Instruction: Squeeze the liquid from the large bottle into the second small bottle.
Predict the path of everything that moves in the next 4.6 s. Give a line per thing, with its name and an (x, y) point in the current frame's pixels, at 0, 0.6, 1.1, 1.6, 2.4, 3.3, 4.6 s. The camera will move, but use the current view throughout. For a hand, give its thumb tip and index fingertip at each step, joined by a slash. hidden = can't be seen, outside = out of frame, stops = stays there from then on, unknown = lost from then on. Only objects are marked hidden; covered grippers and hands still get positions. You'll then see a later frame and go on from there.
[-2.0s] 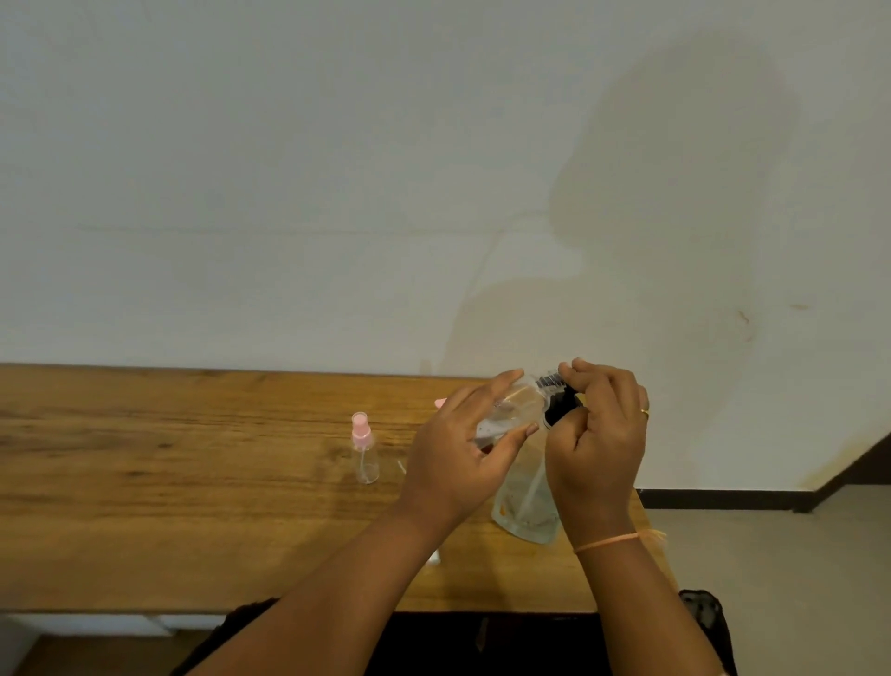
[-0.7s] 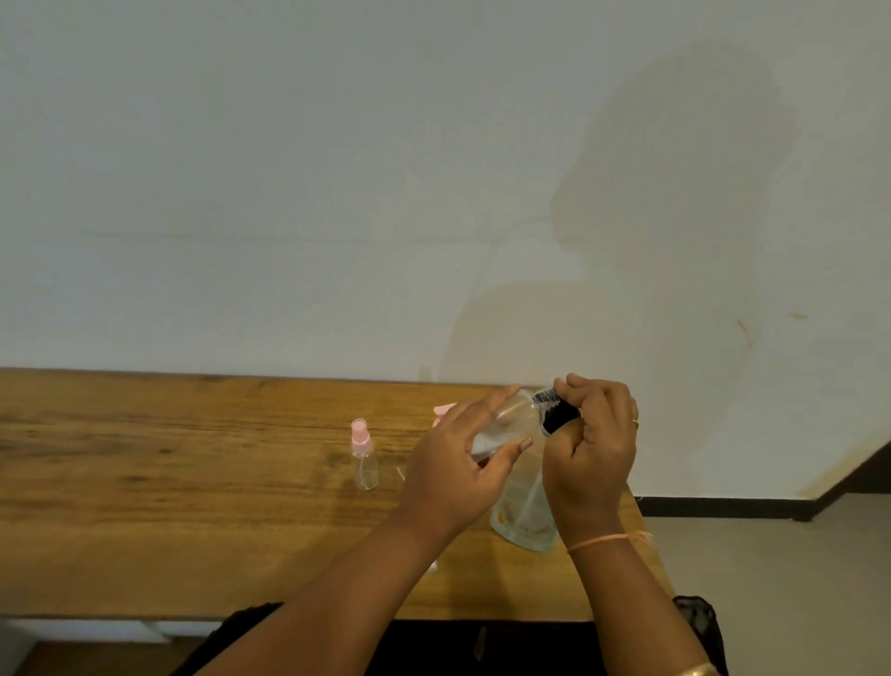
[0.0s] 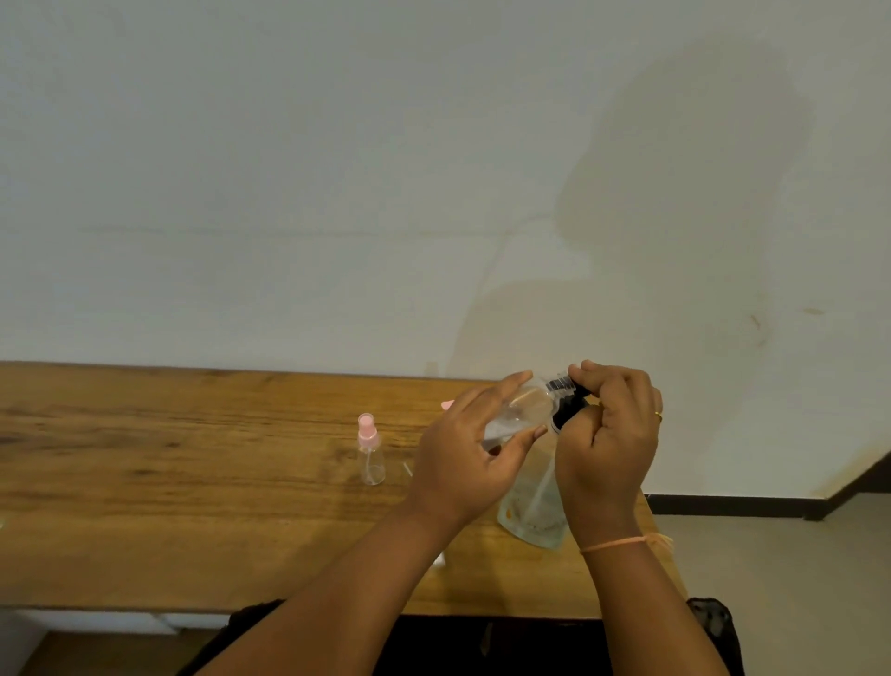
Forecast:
left hand: (540, 424)/(523, 361) (540, 429)/(521, 363) (543, 431)/(523, 366) (542, 428)/(525, 364) (539, 431)/(525, 368) (542, 429)/(523, 362) (542, 430)/(523, 381)

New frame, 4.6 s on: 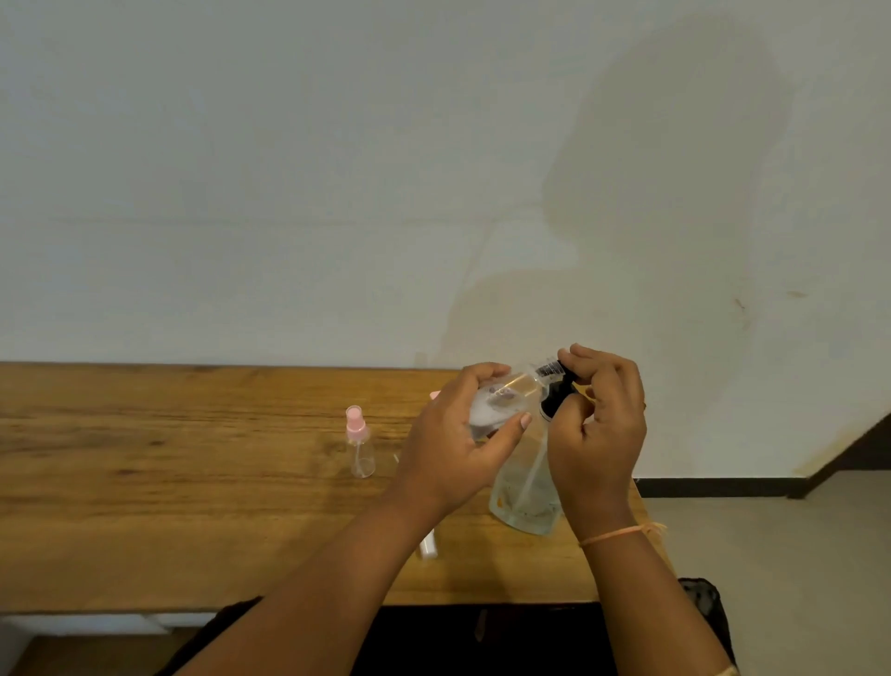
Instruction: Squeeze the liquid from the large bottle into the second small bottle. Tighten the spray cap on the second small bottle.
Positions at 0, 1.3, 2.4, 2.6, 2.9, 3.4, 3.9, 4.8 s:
small clear plastic bottle: (504, 399) (496, 405) (388, 410) (387, 414) (385, 413) (386, 410) (372, 405) (384, 412)
white spray cap with tube: (427, 542) (427, 542) (427, 542) (427, 542) (420, 530) (436, 475) (474, 419) (462, 396)
left hand: (531, 418)/(511, 369) (527, 413)/(505, 367) (412, 419)/(393, 393) (410, 422)/(393, 394) (408, 422)/(391, 392) (406, 435)/(385, 389) (385, 426)/(370, 386) (389, 429)/(386, 391)
right hand: (585, 394)/(558, 354) (580, 375)/(562, 352) (517, 396)/(501, 367) (440, 434)/(426, 427) (408, 520)/(425, 491) (426, 477)/(433, 459) (455, 412)/(455, 404) (464, 415)/(434, 395)

